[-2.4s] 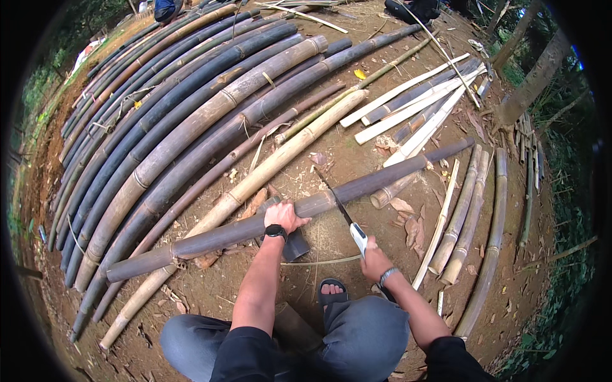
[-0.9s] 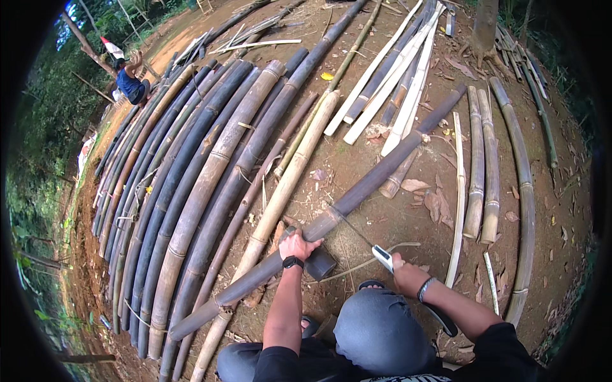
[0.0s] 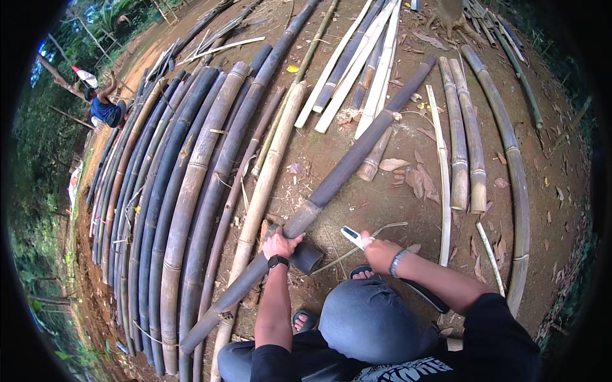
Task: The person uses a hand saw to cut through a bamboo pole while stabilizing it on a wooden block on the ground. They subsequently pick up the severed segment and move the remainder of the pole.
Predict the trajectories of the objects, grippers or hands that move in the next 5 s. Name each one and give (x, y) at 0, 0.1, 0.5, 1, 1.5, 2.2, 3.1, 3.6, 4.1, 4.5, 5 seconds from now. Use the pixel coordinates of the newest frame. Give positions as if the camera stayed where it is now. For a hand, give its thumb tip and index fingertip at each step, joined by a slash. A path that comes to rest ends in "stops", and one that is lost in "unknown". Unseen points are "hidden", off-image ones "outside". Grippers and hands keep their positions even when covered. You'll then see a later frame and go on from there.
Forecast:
hand saw with white and black handle: (351, 235) (357, 242) (349, 214) (341, 220) (348, 227) (352, 225) (352, 225) (352, 225) (352, 225) (355, 226) (344, 221)
left hand: (303, 236)/(282, 233) (305, 232)/(283, 228) (313, 231)/(291, 226) (308, 233)/(286, 226) (257, 251)/(242, 241) (244, 300)/(234, 277) (221, 294)/(202, 265) (229, 302)/(209, 279) (248, 293)/(233, 271) (265, 290)/(240, 264) (277, 266)/(256, 257)
right hand: (371, 257)/(368, 232) (376, 264)/(372, 240) (367, 240)/(364, 219) (359, 237)/(357, 217) (357, 239)/(361, 224) (422, 210)/(421, 189) (380, 193)/(393, 178) (395, 203)/(397, 191) (395, 188)/(400, 175) (381, 260)/(386, 241) (374, 254)/(378, 243)

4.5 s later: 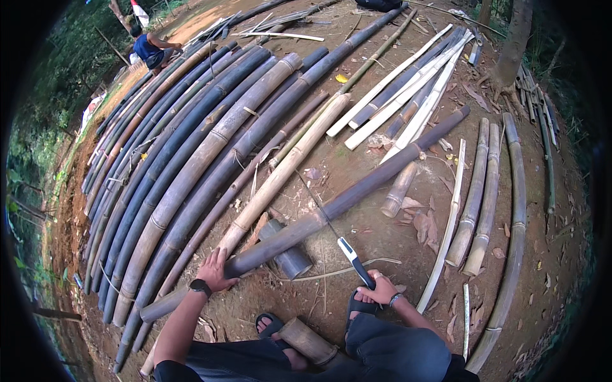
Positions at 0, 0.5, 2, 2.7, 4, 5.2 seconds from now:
hand saw with white and black handle: (346, 248) (339, 240) (335, 256) (341, 256) (333, 245) (324, 243)
dark purplish bamboo pole: (310, 223) (303, 221) (294, 235) (297, 241) (286, 227) (288, 223)
left hand: (238, 281)/(222, 248) (258, 263)/(240, 247) (281, 260)/(263, 245) (290, 268)/(269, 253) (275, 252)/(255, 238) (289, 236)/(269, 227)
right hand: (360, 289)/(370, 272) (357, 281)/(363, 271) (350, 280)/(355, 269) (353, 276)/(359, 264) (349, 271)/(356, 262) (341, 266)/(347, 252)

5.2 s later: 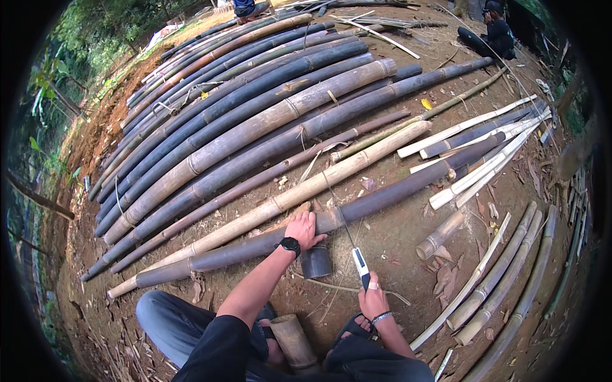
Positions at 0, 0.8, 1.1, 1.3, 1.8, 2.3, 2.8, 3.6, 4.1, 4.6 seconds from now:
hand saw with white and black handle: (359, 259) (363, 267) (363, 264) (362, 249) (376, 273) (367, 262) (364, 270) (351, 271) (359, 265) (361, 259)
dark purplish bamboo pole: (327, 221) (330, 222) (330, 222) (334, 221) (337, 219) (340, 225) (335, 226) (320, 230) (326, 225) (327, 222)
left hand: (326, 236)/(310, 218) (326, 235)/(313, 220) (325, 236)/(313, 220) (328, 236)/(316, 219) (330, 234)/(319, 219) (329, 239)/(321, 221) (315, 240)/(299, 202) (214, 268)/(207, 248) (220, 269)/(210, 239) (238, 230)/(226, 225)
right hand: (362, 286)/(373, 275) (363, 292)/(376, 282) (365, 289)/(376, 280) (365, 283)/(377, 274) (374, 299)/(387, 285) (367, 293)/(379, 280) (360, 294)/(372, 287) (353, 294)/(362, 290) (359, 287)/(369, 283) (363, 284)/(374, 278)

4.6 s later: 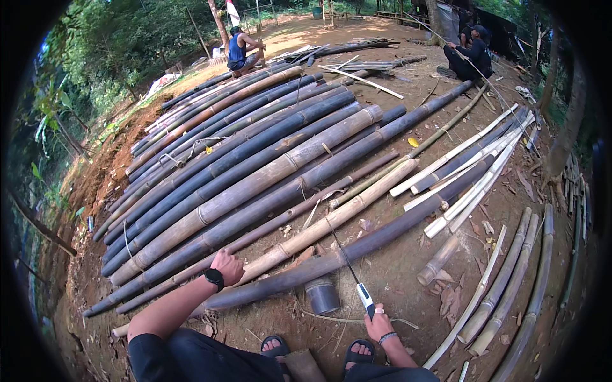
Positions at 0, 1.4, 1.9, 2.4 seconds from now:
hand saw with white and black handle: (363, 293) (378, 307) (370, 286) (385, 309)
left hand: (246, 274)/(235, 270) (329, 275)/(317, 261) stops
right hand: (367, 315)/(378, 308) (379, 329)/(389, 314) (378, 319)/(388, 303) (387, 330)/(396, 314)

